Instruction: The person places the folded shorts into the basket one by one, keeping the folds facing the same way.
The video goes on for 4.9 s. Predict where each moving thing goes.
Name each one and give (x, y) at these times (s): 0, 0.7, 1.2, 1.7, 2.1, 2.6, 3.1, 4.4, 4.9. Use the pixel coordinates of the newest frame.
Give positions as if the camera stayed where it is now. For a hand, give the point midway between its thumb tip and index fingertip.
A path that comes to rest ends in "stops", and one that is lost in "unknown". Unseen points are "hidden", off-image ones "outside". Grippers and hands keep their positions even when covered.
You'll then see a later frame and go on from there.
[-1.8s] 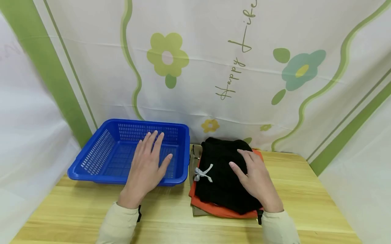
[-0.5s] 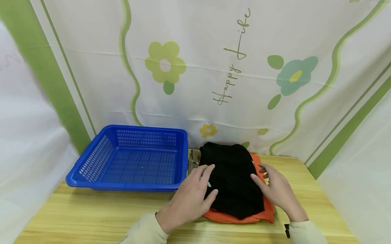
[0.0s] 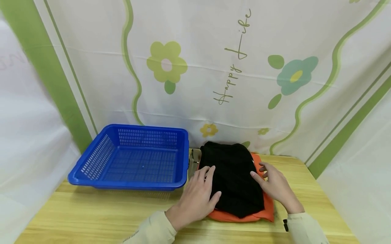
black folded shorts: (230, 179) (230, 179) (231, 179) (231, 179) (232, 180) (233, 182) (233, 183) (235, 188) (235, 190)
left hand: (218, 181) (214, 175) (210, 169) (204, 167) (206, 168) (210, 169) (210, 170) (217, 165) (220, 177)
right hand: (256, 168) (254, 176) (252, 179) (251, 182) (251, 182) (253, 182) (251, 181) stops

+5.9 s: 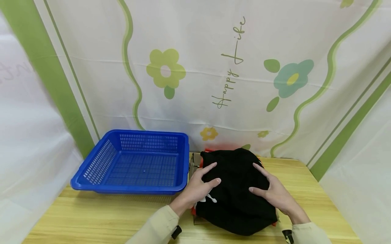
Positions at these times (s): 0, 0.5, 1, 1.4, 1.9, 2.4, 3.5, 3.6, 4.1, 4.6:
black folded shorts: (235, 190) (230, 185) (219, 179) (211, 174) (198, 167) (180, 163) (150, 157) (148, 157) (142, 158) (142, 158)
left hand: (218, 172) (212, 165) (200, 158) (191, 152) (178, 148) (159, 144) (130, 139) (128, 139) (123, 139) (124, 142)
right hand: (252, 176) (249, 170) (241, 164) (233, 158) (222, 152) (204, 148) (174, 144) (172, 145) (166, 146) (164, 149)

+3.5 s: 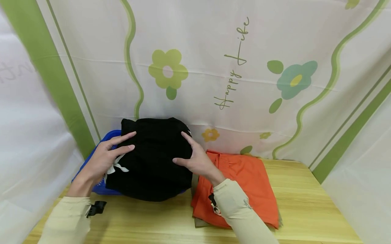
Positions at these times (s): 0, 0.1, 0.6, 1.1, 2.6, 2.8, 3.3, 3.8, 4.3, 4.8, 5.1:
black folded shorts: (152, 158) (149, 158) (144, 159) (143, 159) (144, 161) (145, 162) (146, 165) (147, 166) stops
left hand: (132, 140) (129, 140) (125, 140) (126, 142) (130, 153) (130, 154) (131, 158) (132, 162) (131, 165) stops
right hand: (176, 145) (174, 146) (167, 147) (165, 150) (164, 158) (164, 159) (163, 164) (164, 168) (165, 170) (165, 176) (166, 176)

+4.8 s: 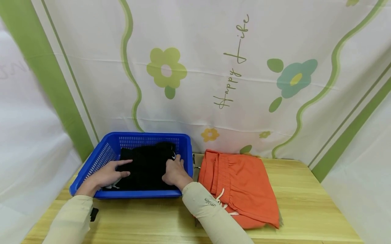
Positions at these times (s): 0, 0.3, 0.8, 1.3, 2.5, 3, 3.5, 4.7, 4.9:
left hand: (129, 169) (128, 169) (128, 168) (127, 167) (128, 158) (140, 158) (159, 160) (206, 173) (215, 176)
right hand: (164, 177) (165, 177) (164, 180) (164, 182) (162, 167) (175, 162) (196, 161) (246, 170) (251, 171)

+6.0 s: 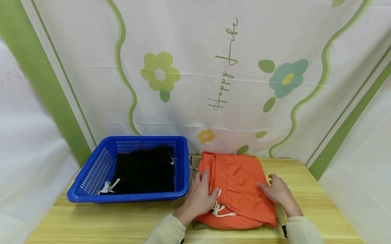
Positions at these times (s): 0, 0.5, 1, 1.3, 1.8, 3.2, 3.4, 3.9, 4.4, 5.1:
right hand: (265, 180) (262, 183) (262, 184) (261, 185) (260, 186) (259, 185) (257, 184) (255, 184) stops

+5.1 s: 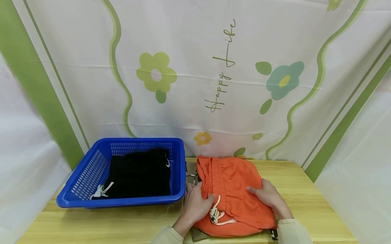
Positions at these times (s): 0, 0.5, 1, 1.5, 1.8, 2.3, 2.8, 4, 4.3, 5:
left hand: (209, 189) (212, 194) (214, 192) (222, 193) (226, 194) (221, 197) (217, 194) (213, 188) (212, 190) (212, 186)

